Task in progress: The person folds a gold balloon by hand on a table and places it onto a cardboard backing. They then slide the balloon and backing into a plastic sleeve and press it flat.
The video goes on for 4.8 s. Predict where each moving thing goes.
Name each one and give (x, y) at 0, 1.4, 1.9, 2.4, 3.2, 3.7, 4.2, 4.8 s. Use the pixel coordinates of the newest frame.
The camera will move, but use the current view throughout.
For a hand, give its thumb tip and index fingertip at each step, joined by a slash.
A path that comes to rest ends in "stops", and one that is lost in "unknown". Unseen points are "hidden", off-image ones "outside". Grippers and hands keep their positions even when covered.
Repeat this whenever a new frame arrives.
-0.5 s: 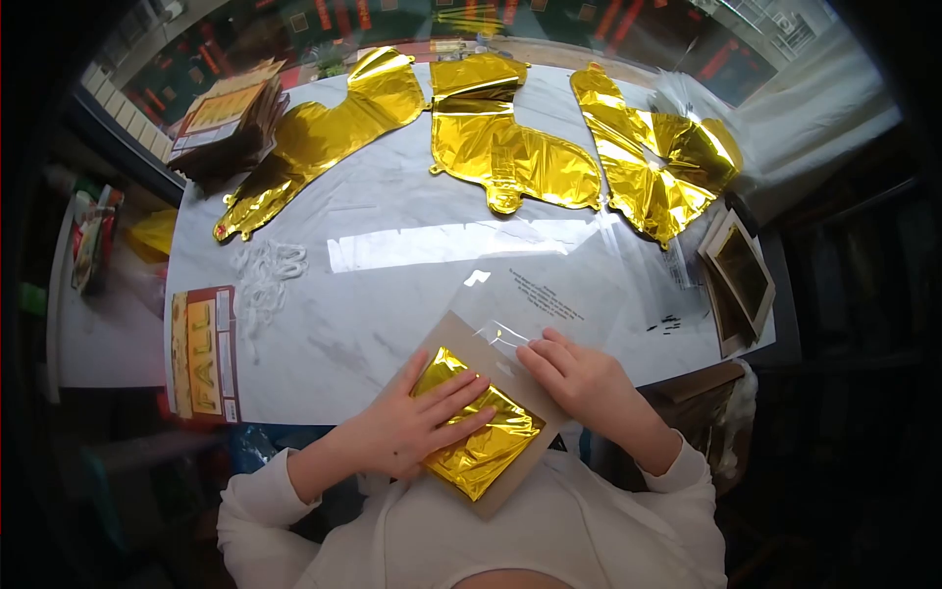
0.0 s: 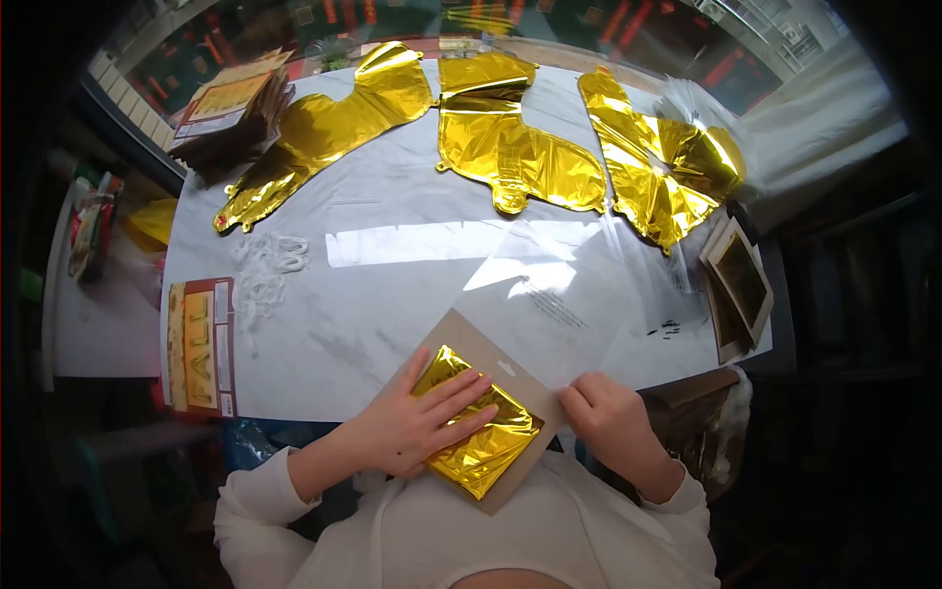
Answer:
folded gold foil balloon: (474, 421) (479, 417) (483, 391) (527, 345) (521, 324) (480, 353) (457, 357) (471, 348)
brown cardboard backing: (481, 409) (483, 407) (489, 379) (532, 338) (524, 319) (476, 342) (455, 347) (469, 339)
clear plastic sleeve: (542, 306) (521, 329) (528, 331) (536, 333) (525, 316) (477, 339) (455, 346) (469, 339)
left hand: (435, 453)/(491, 413) (444, 457)/(488, 449) (456, 447)/(488, 433) (500, 420)/(517, 407) (473, 421)/(492, 401) (338, 366)/(342, 353) (351, 209)/(353, 197) (508, 405)/(520, 395)
right hand: (575, 410)/(574, 402) (523, 399)/(519, 383) unknown

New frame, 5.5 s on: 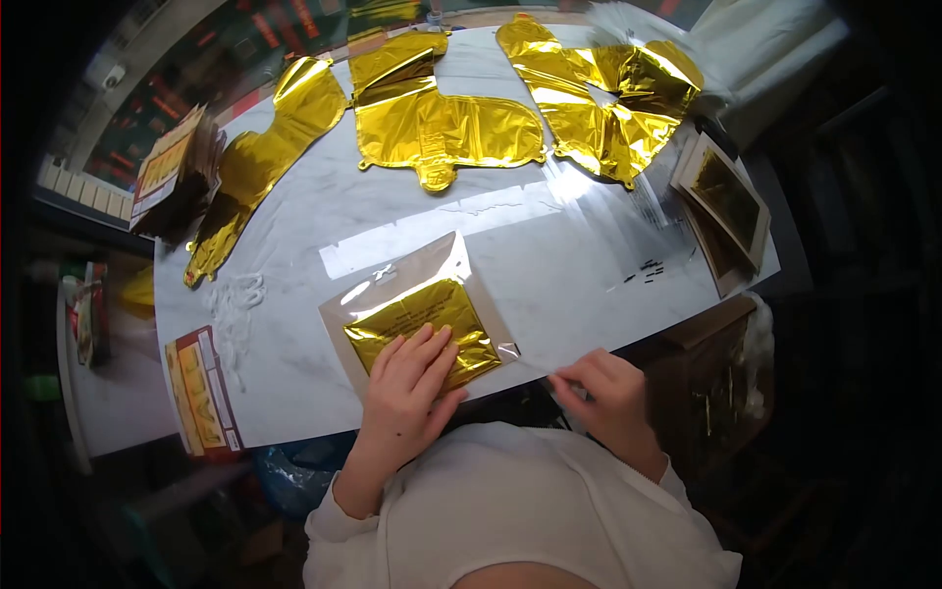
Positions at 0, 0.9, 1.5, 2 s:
left hand: (459, 395)/(456, 348) (458, 394)/(448, 340) (453, 381)/(439, 329) (453, 385)/(443, 332)
right hand: (558, 379)/(567, 379) (535, 380)/(537, 372) (523, 367)/(524, 355) (523, 425)/(517, 418)

